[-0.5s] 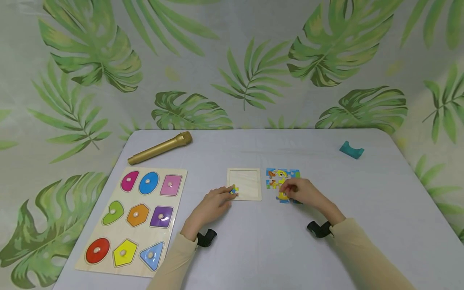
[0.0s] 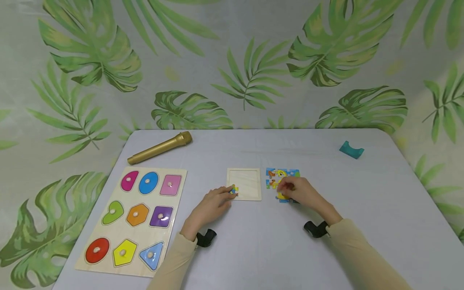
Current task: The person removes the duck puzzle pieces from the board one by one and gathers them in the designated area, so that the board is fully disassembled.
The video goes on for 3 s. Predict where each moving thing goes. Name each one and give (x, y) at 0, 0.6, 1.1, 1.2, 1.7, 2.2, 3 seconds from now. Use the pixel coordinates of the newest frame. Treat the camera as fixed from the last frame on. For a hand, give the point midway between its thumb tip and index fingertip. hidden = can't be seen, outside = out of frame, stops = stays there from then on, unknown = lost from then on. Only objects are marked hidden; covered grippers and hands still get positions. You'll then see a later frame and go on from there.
blue and yellow jigsaw piece: (234, 190) (234, 190) (233, 192) (233, 192) (233, 191) (249, 185) (270, 193)
right hand: (283, 190) (250, 185) (240, 187) (240, 188) (239, 186) (254, 178) (274, 185)

